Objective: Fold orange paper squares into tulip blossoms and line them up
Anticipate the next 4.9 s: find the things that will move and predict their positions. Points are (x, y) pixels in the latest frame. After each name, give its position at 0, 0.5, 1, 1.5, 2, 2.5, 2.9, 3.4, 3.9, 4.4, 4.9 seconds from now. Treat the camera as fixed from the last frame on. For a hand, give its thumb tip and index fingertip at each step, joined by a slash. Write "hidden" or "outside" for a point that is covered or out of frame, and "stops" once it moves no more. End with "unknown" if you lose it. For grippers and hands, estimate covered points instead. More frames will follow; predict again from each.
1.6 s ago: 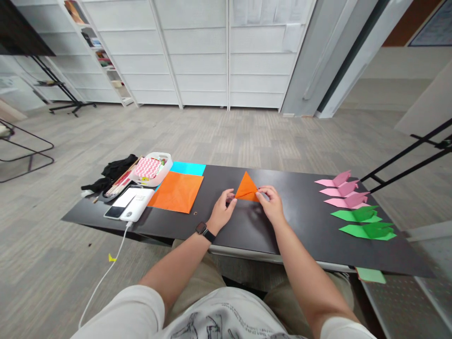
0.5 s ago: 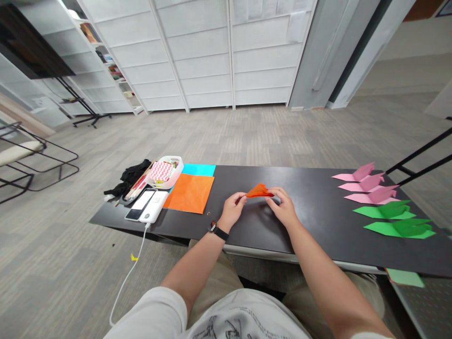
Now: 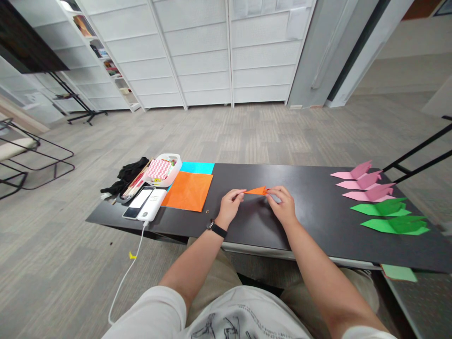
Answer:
folded orange origami paper: (258, 191) (255, 187) (257, 189) (256, 190) (251, 190) (262, 217) (261, 219) (262, 220) (261, 220) (263, 221) (265, 220)
left hand: (243, 194)/(246, 192) (243, 192)/(244, 190) (243, 193)/(245, 191) (241, 190)/(243, 190) (233, 188)/(232, 188) (260, 199)/(259, 195) (258, 201)/(260, 199) (256, 211)/(260, 205) (242, 219)/(249, 217) (256, 218)/(261, 209) (261, 222)/(262, 209)
right hand: (267, 195)/(265, 194) (264, 197)/(262, 194) (261, 200)/(261, 201) (263, 201)/(258, 202) (273, 200)/(268, 190) (286, 186)/(282, 185) (265, 210)/(262, 205) (266, 211)/(261, 204) (267, 212)/(260, 204) (268, 213)/(260, 204) (271, 214)/(263, 207)

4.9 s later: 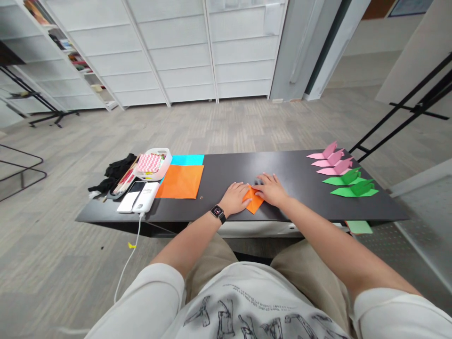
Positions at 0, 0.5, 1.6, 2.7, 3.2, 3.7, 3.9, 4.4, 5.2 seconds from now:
left hand: (250, 200)/(251, 189) (250, 199)/(251, 191) (246, 204)/(251, 200) (247, 203)/(247, 200) (247, 202)/(249, 201) (247, 203)/(250, 202) (247, 203)/(250, 198) (247, 203)/(251, 201) (249, 196)/(250, 195)
right hand: (258, 193)/(252, 188) (269, 197)/(267, 197) (256, 192)/(251, 189) (258, 191)/(254, 191) (259, 188)/(257, 188) (254, 186)/(253, 186) (254, 186)/(252, 186) (254, 185)/(253, 185) (258, 183)/(256, 184)

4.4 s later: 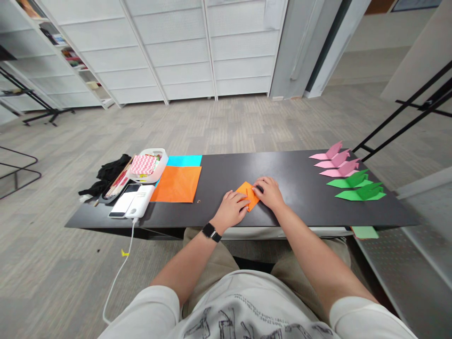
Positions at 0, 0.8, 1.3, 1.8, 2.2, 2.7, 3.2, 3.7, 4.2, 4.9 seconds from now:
left hand: (247, 208)/(251, 205) (249, 201)/(250, 199) (246, 198)/(250, 197) (247, 200)/(248, 197) (252, 206)/(250, 194) (253, 209)/(250, 196) (241, 192)/(242, 185) (235, 192)/(239, 187) stops
right hand: (255, 189)/(253, 188) (258, 186)/(257, 187) (254, 190)/(254, 190) (251, 204)/(252, 191) (257, 195)/(256, 186) (259, 182)/(261, 174) (256, 188)/(252, 189) (256, 187)/(253, 188) (254, 192)/(250, 193) (250, 196)/(249, 197)

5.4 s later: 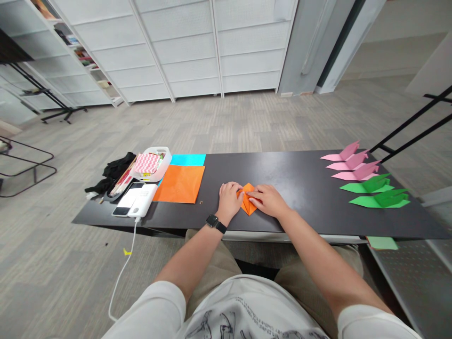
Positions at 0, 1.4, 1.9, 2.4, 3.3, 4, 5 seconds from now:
left hand: (241, 193)/(243, 191) (241, 220)/(249, 214) (244, 220)/(251, 213) (244, 221)/(252, 216) (241, 210)/(248, 209) (236, 195)/(242, 194) (242, 191)/(244, 189)
right hand: (251, 199)/(247, 196) (251, 197)/(247, 195) (250, 197)/(248, 195) (250, 197)/(247, 194) (250, 197)/(247, 195) (250, 197)/(247, 195) (257, 191)/(254, 183)

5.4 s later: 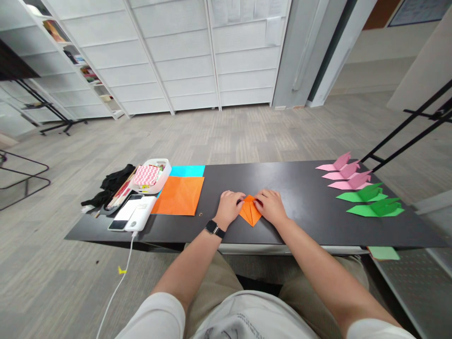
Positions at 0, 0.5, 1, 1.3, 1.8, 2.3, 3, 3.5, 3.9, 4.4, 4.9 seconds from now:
left hand: (242, 202)/(246, 198) (244, 203)/(247, 204) (243, 211)/(250, 207) (245, 215)/(253, 209) (247, 216)/(253, 210) (248, 217)/(253, 211) (248, 217)/(253, 210) (227, 203)/(229, 200) (248, 215)/(249, 215) (245, 214)/(248, 203) (245, 214)/(249, 201)
right hand: (256, 201)/(254, 200) (258, 203)/(254, 203) (260, 208)/(252, 205) (259, 211)/(251, 207) (259, 210)/(251, 207) (260, 208)/(253, 203) (256, 210)/(251, 206) (256, 210)/(251, 207) (257, 212)/(255, 206) (257, 212)/(250, 204) (256, 208)/(252, 200)

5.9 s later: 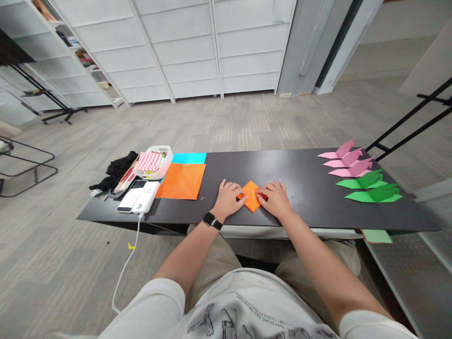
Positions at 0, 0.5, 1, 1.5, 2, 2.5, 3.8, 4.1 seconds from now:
right hand: (259, 195)/(256, 194) (272, 191)/(268, 187) (268, 196)/(262, 188) (267, 195)/(263, 191) (267, 195)/(263, 192) (262, 198)/(264, 194) (263, 196)/(259, 194) (264, 194)/(261, 191)

